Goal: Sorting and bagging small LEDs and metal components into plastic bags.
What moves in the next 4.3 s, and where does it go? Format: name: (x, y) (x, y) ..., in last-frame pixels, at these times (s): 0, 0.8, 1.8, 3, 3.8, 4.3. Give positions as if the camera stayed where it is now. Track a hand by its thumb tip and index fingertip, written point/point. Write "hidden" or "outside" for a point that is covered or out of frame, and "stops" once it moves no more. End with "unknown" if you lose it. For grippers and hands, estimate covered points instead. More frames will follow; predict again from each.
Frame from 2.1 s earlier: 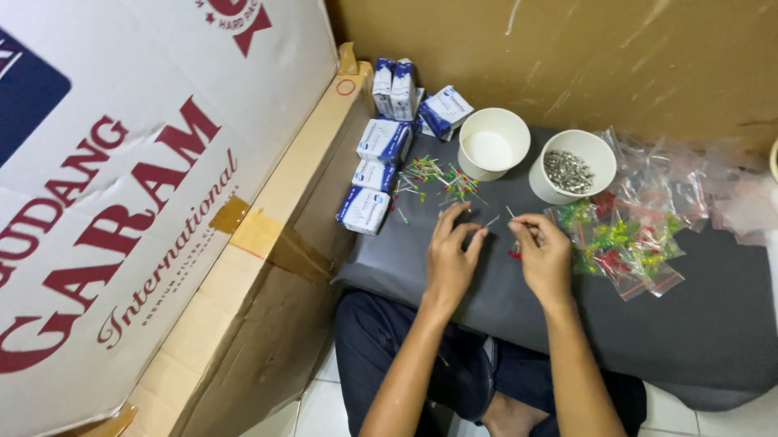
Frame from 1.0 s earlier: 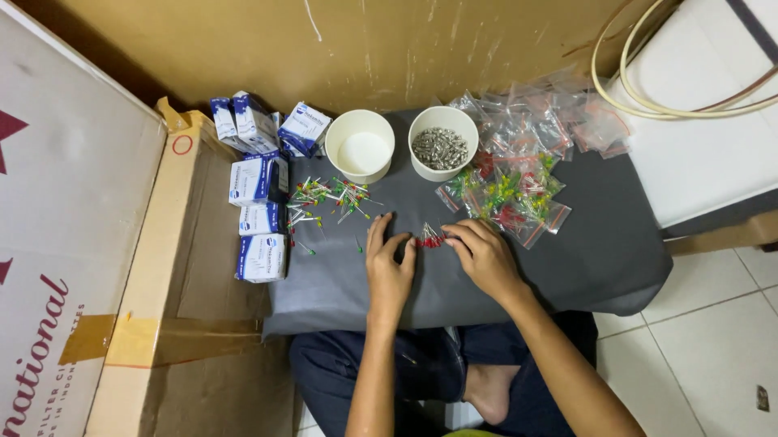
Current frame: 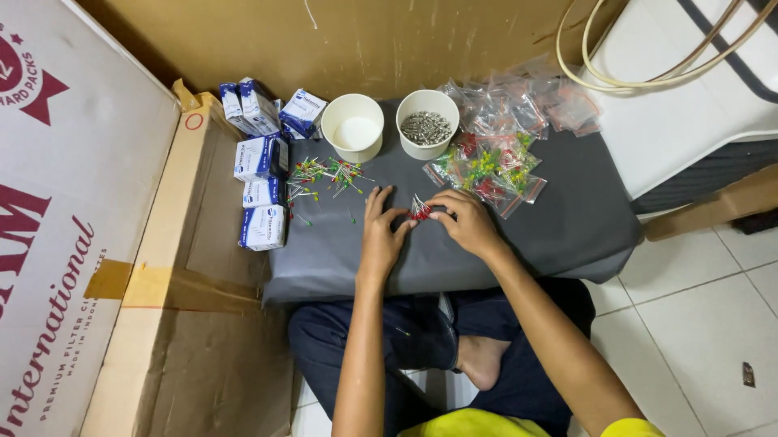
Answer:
single red LED: hidden hidden hidden hidden (341, 178) (369, 192)
left hand: (415, 223)/(408, 211) (415, 219)/(407, 216) (331, 200)/(332, 193) (307, 190)/(303, 179) (322, 190)/(315, 189) (324, 193)/(319, 195)
right hand: (431, 214)/(426, 204) (428, 216)/(426, 206) (383, 197)/(373, 185) (320, 177)/(320, 176) (344, 179)/(347, 179) (379, 195)/(375, 192)

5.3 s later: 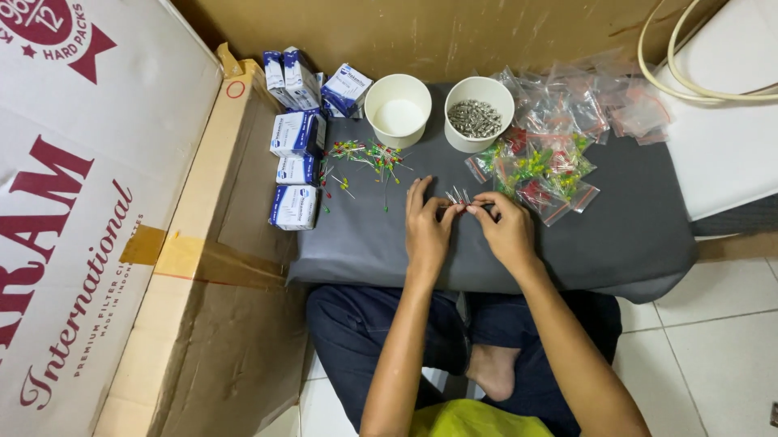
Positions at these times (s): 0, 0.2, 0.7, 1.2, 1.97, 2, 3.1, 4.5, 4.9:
left hand: (460, 206)/(448, 204) (445, 202)/(443, 200) (439, 210)/(438, 205) (449, 214)/(449, 202) (453, 214)/(450, 212) (454, 214)/(451, 211) (382, 199)/(379, 192) (370, 181)/(367, 171) (370, 180)/(366, 173)
right hand: (473, 209)/(476, 199) (483, 206)/(483, 200) (485, 207)/(481, 198) (487, 210)/(479, 200) (485, 211)/(479, 202) (485, 211)/(479, 201) (426, 187)/(417, 174) (392, 172)/(386, 168) (394, 174)/(393, 174)

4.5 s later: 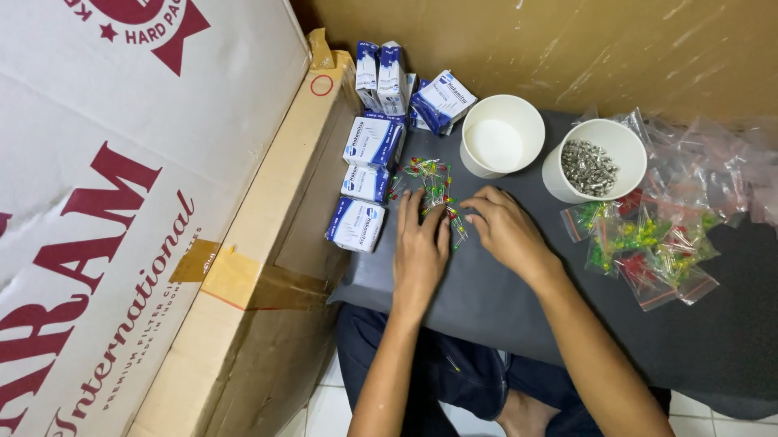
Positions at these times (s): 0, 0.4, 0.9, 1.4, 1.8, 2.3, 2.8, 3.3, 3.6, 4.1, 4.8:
single red LED: hidden hidden (455, 208) (461, 211) (458, 210) (471, 214) (572, 270) (569, 273) (568, 271) hidden hidden
left hand: (445, 221)/(443, 209) (444, 221)/(441, 211) (441, 221)/(440, 215) (440, 219)/(439, 213) (446, 222)/(445, 218) (451, 228)/(451, 222) (504, 267)/(500, 274) (539, 266)/(535, 270) (540, 262)/(541, 244) (546, 268)/(541, 260) (472, 249)/(474, 238)
right hand: (470, 215)/(462, 206) (469, 215)/(467, 213) (469, 211)/(470, 212) (475, 211)/(472, 210) (474, 213)/(464, 211) (482, 217)/(475, 214) (578, 263)/(576, 244) (578, 276)/(581, 269) (574, 271)/(578, 268) (564, 274)/(566, 268) (569, 259)/(564, 250)

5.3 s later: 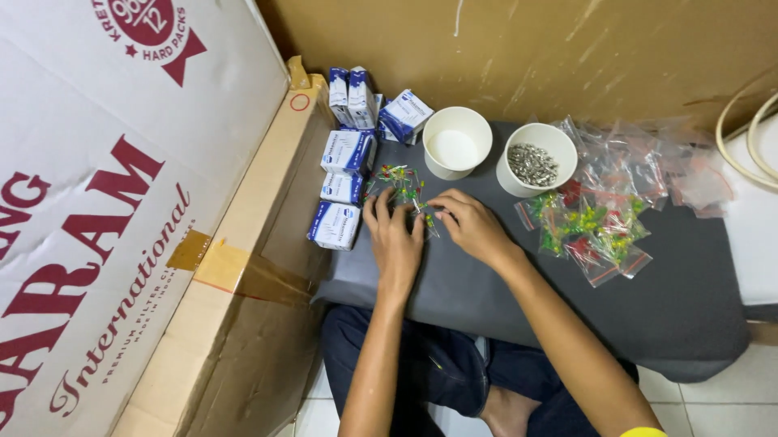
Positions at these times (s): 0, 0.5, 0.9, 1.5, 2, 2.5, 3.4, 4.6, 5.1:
single red LED: hidden hidden hidden hidden hidden hidden hidden (415, 208) (476, 229)
left hand: (421, 219)/(410, 211) (415, 217)/(408, 214) (405, 215)/(404, 212) (399, 208)/(400, 210) (400, 208)/(396, 201) (406, 208)/(397, 201) (388, 223)/(392, 214) (408, 217)/(402, 204) (468, 240)/(473, 228)
right hand: (441, 212)/(429, 203) (426, 201)/(414, 194) (427, 201)/(420, 197) (422, 199)/(414, 190) (422, 207)/(420, 205) (428, 200)/(422, 193) (429, 195)/(421, 183) (428, 208)/(425, 205) (486, 231)/(482, 227)

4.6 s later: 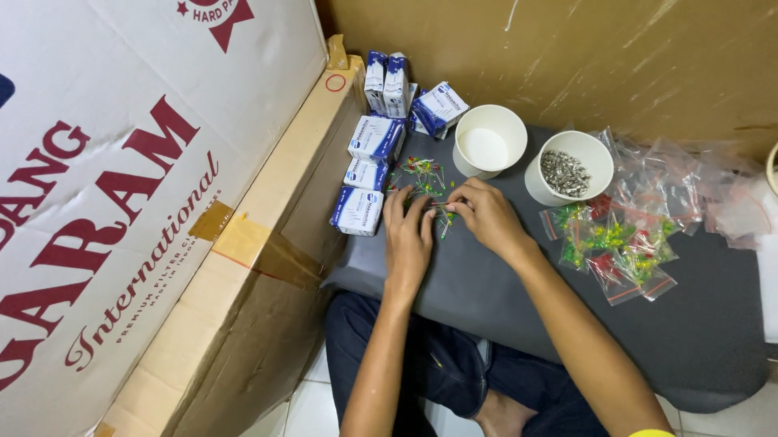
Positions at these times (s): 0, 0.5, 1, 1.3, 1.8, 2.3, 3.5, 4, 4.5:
single red LED: (440, 204) (501, 232) (540, 258) hidden hidden hidden hidden hidden hidden
left hand: (432, 212)/(428, 198) (493, 243)/(500, 231) (535, 261)/(537, 260) (513, 259)/(512, 254) (519, 269)/(515, 262) (504, 264)/(510, 260) (518, 280)/(517, 261) (532, 263)/(534, 255) (695, 254)/(696, 247)
right hand: (453, 205)/(450, 202) (511, 235)/(508, 231) (553, 264)/(549, 258) (550, 265)/(549, 261) (549, 267)/(547, 264) (545, 277)/(541, 262) (536, 275)/(536, 263) (571, 279)/(574, 269) (720, 266)/(733, 252)

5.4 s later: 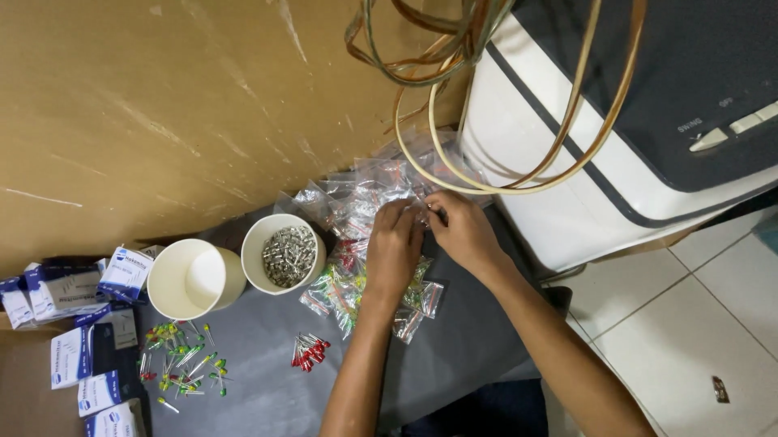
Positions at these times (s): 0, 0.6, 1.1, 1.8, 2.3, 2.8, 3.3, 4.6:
small clear zip bag: (419, 209) (408, 254) (302, 365) (279, 362) (286, 352) (278, 355) (272, 357) (270, 353)
left hand: (420, 223)/(421, 209) (403, 270)/(406, 256) (289, 386)/(293, 384) (278, 364)/(277, 366) (283, 371)/(282, 353) (277, 364)/(273, 344) (278, 367)/(268, 344) (272, 361)/(267, 345)
right hand: (431, 211)/(425, 199) (424, 249)/(420, 239) (311, 353)/(304, 337) (289, 364)/(282, 363) (295, 348)/(289, 346) (291, 352)/(282, 358) (297, 351)/(274, 362) (304, 369)/(300, 366)

